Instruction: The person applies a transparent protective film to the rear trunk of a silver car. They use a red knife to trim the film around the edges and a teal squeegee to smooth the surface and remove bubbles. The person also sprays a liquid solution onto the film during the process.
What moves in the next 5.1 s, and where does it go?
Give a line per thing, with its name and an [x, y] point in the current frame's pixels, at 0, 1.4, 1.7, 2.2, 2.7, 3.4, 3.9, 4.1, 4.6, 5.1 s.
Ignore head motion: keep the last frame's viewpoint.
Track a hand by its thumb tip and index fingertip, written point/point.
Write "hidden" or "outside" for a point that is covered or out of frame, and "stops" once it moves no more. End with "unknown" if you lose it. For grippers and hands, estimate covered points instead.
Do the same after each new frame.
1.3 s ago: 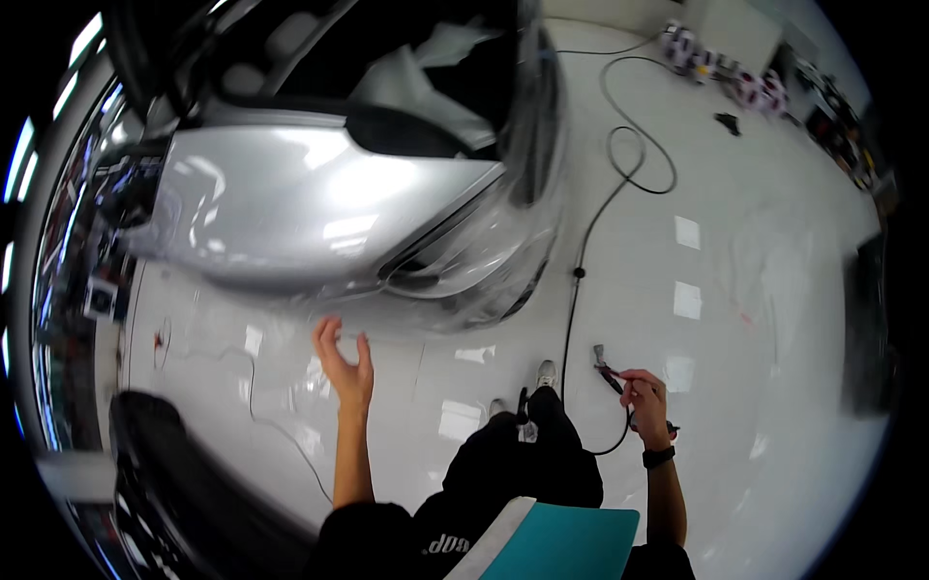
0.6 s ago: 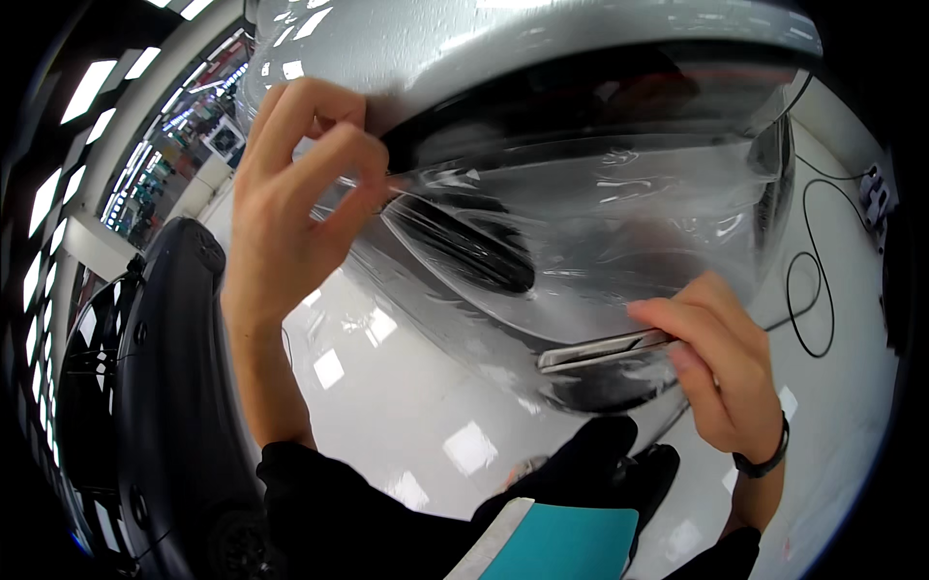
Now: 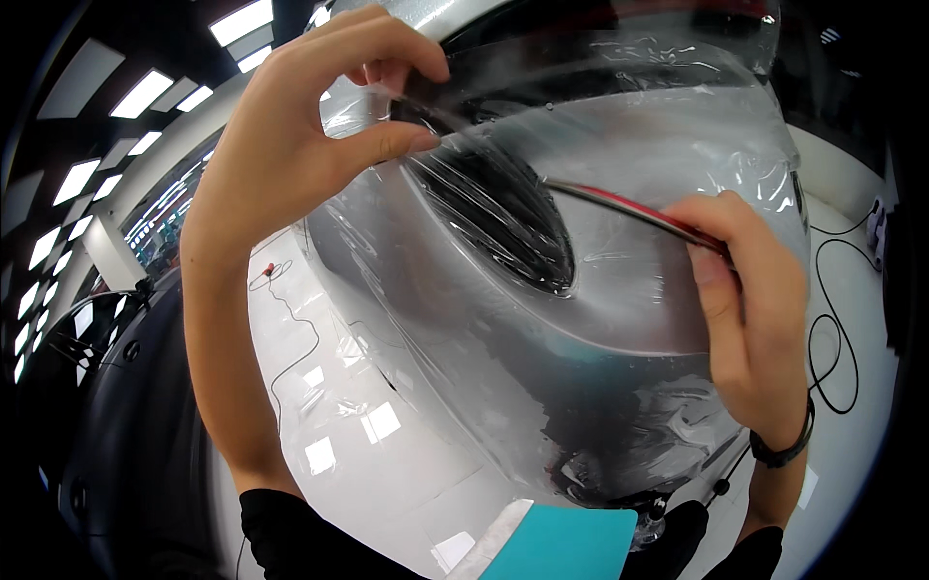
red and silver utility knife: [653, 219] [524, 217] [519, 234] [523, 232] [522, 235] [514, 230] stops
transparent protective film: [559, 268] [532, 297] [534, 293] [522, 291] [510, 310] stops
left hand: [433, 147]/[409, 103] [433, 162]/[383, 118] [434, 158]/[391, 117] [438, 160]/[387, 125] [435, 154]/[393, 128] [434, 153]/[395, 131] stops
right hand: [705, 250]/[675, 220] [541, 234]/[585, 244] [551, 247]/[563, 236] [538, 235]/[548, 227] [530, 237]/[540, 232] stops

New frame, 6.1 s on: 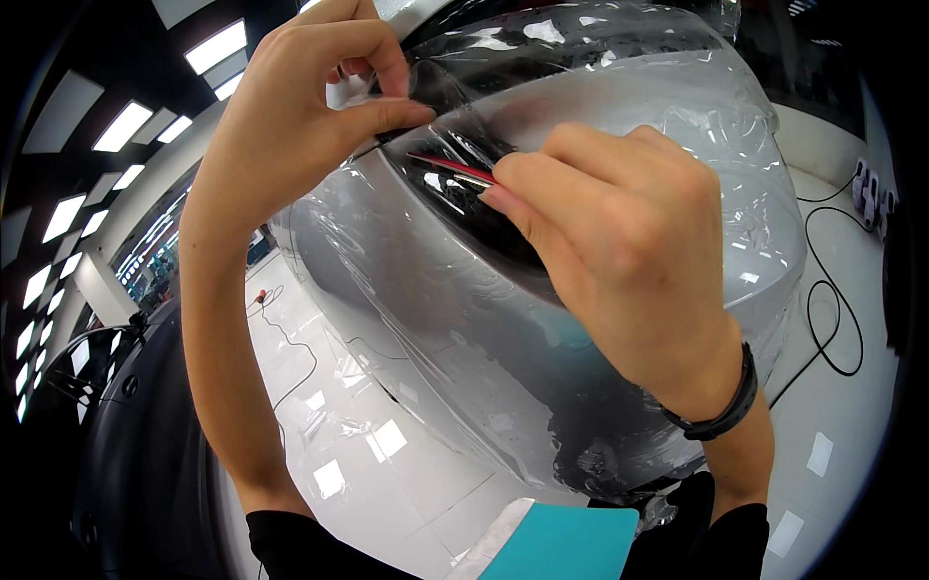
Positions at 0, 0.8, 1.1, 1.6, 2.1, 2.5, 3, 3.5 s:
red and silver utility knife: [491, 181] [491, 187] [495, 189] [503, 194] [510, 203] [515, 212] [517, 213] [525, 210]
left hand: [418, 117]/[371, 101] [416, 124]/[369, 108] [415, 126]/[363, 109] [416, 127]/[363, 109] [415, 128]/[362, 108] [412, 130]/[358, 111] stops
right hand: [517, 202]/[528, 186] [518, 208]/[529, 195] [522, 211]/[535, 203] [533, 218]/[545, 205] [543, 229]/[556, 216] [555, 237]/[563, 228] [542, 236]/[548, 224] [527, 232]/[546, 225]

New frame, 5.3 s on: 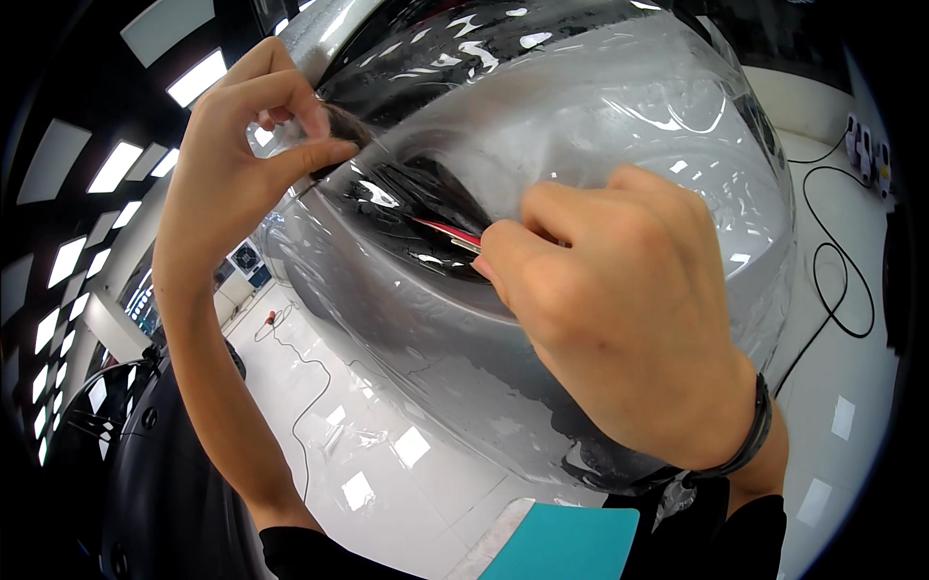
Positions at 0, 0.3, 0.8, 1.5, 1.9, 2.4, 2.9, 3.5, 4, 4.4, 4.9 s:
red and silver utility knife: [475, 242] [491, 258] [509, 271] [541, 274] [503, 205] [478, 212] [460, 215] [497, 261] [423, 302] [401, 326] [401, 325]
transparent protective film: [479, 286] [483, 290] [488, 294] [492, 291] [478, 299] [465, 308] [459, 312] [442, 313] [414, 329] [390, 318] [393, 319]
left hand: [343, 157]/[298, 144] [339, 151]/[302, 144] [344, 150]/[302, 142] [339, 154]/[300, 147] [338, 149]/[311, 141] [309, 138]/[293, 140] [291, 125]/[270, 154] [354, 179]/[319, 138] [350, 169]/[272, 151] [353, 155]/[279, 151] [334, 175]/[287, 159]
right hand: [500, 277]/[547, 290] [514, 297]/[557, 311] [531, 296]/[569, 305] [574, 291]/[585, 283] [527, 238]/[545, 230] [502, 240]/[486, 222] [483, 238]/[457, 224] [523, 283]/[516, 262] [423, 251]/[377, 213] [401, 278]/[344, 233] [398, 278]/[350, 241]

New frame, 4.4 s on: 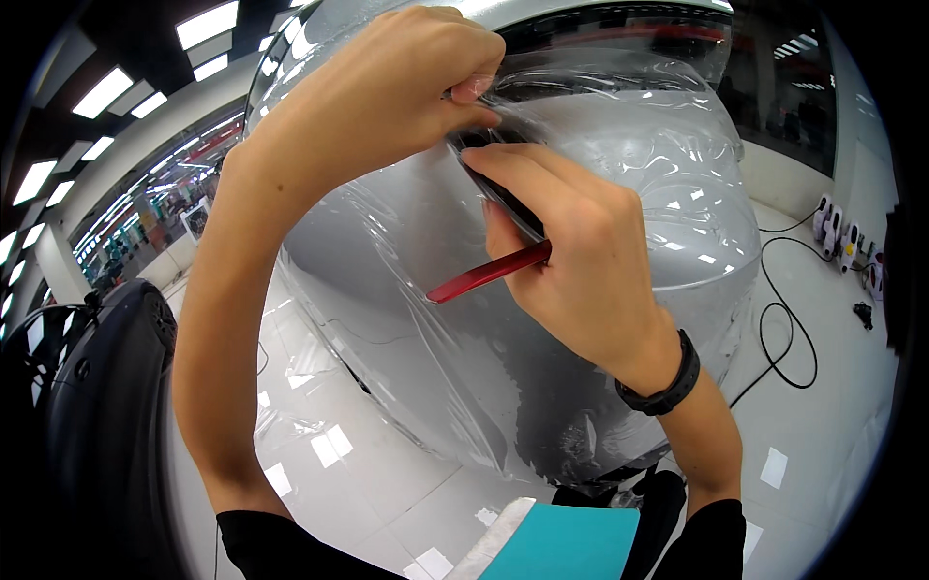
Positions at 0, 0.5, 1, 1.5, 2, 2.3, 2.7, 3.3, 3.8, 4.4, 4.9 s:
red and silver utility knife: [505, 267] [502, 267] [496, 273] [499, 274] [508, 272] [551, 223] [553, 190] [544, 214] [540, 213] [552, 165] [536, 180]
transparent protective film: [486, 261] [483, 264] [476, 262] [477, 260] [477, 263] [508, 266] [504, 269] [482, 267] [480, 267] [473, 282] [471, 287]
left hand: [484, 113]/[438, 80] [460, 123]/[431, 92] [464, 102]/[434, 83] [465, 120]/[433, 91] [455, 118]/[433, 88] [426, 104]/[406, 86] [436, 87]/[409, 78] [436, 73]/[428, 72] [435, 70]/[428, 72] stops
right hand: [504, 228]/[482, 171] [500, 227]/[482, 181] [502, 219]/[479, 182] [505, 219]/[483, 182] [506, 223]/[490, 187] [554, 236]/[548, 200] [560, 217]/[535, 198] [530, 184]/[505, 167] [531, 183]/[502, 160] [457, 159]/[467, 128] [459, 148]/[464, 132]

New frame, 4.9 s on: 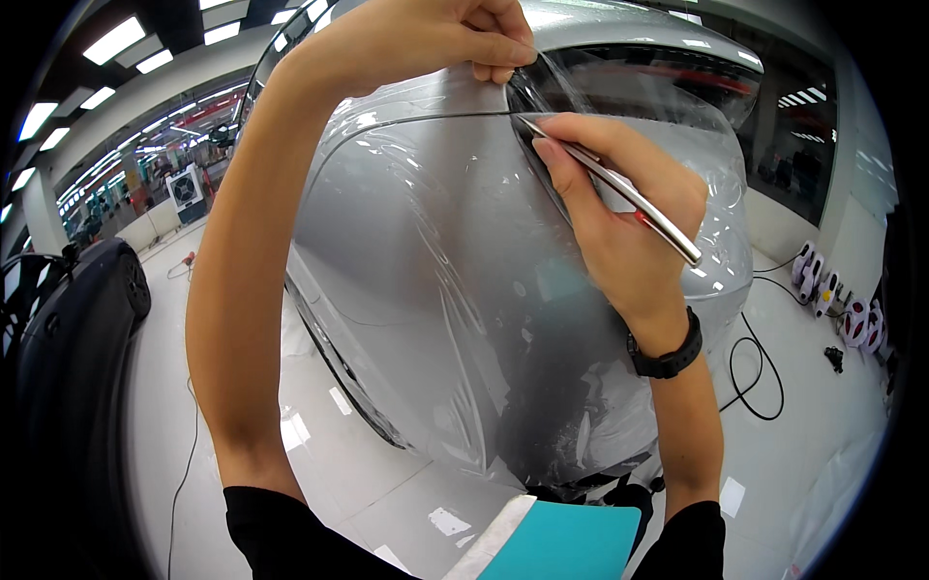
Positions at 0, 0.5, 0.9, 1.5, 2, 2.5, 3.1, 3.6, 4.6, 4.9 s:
red and silver utility knife: [613, 183] [600, 187] [587, 192] [577, 196] [563, 191] [546, 165] [492, 147] [448, 122] [755, 260] [748, 212]
transparent protective film: [523, 273] [521, 270] [520, 270] [521, 273] [522, 274] [516, 272] [509, 270] [515, 271] [612, 282] [605, 278]
left hand: [524, 62]/[516, 68] [522, 59]/[514, 71] [527, 54]/[512, 69] [522, 57]/[511, 72] [517, 55]/[506, 65] [521, 58]/[515, 62] [522, 54]/[509, 53] [576, 51]/[550, 55] [650, 78]/[629, 49] [631, 154]/[628, 69]
right hand: [549, 142]/[558, 129] [544, 140]/[551, 129] [535, 143]/[534, 128] [526, 154]/[525, 139] [525, 153]/[525, 136] [503, 117]/[504, 108] [476, 112]/[486, 107] [465, 96]/[470, 87] [765, 278]/[767, 205] [745, 226]/[744, 174]

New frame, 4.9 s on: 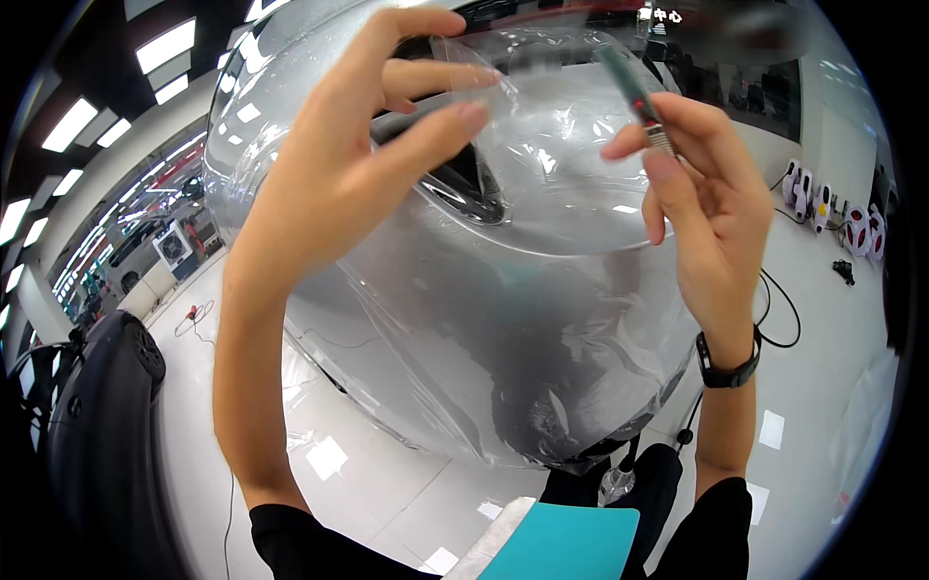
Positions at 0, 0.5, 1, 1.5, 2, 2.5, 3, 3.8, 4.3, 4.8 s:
red and silver utility knife: [653, 133] [631, 152] [605, 131] [566, 251] [585, 255] [575, 240] [560, 257] [547, 261] stops
transparent protective film: [486, 254] [535, 246] [562, 254] [533, 256] [531, 252] [524, 253] stops
left hand: [471, 120]/[458, 33] [425, 66]/[427, 52] [508, 102]/[524, 66] [370, 41]/[421, 30] [406, 66]/[404, 33] [422, 51]/[412, 9] [437, 52]/[420, 7] [465, 52]/[442, 7] [452, 60]/[445, 9] [421, 43]/[412, 7]
right hand: [653, 151]/[638, 93] [640, 188]/[614, 137] [582, 137]/[586, 77] [617, 291]/[580, 234] [603, 274]/[599, 264] [587, 256]/[594, 235] [580, 271]/[586, 264] [563, 279]/[571, 272] [562, 270]/[573, 264] [568, 274]/[578, 266]

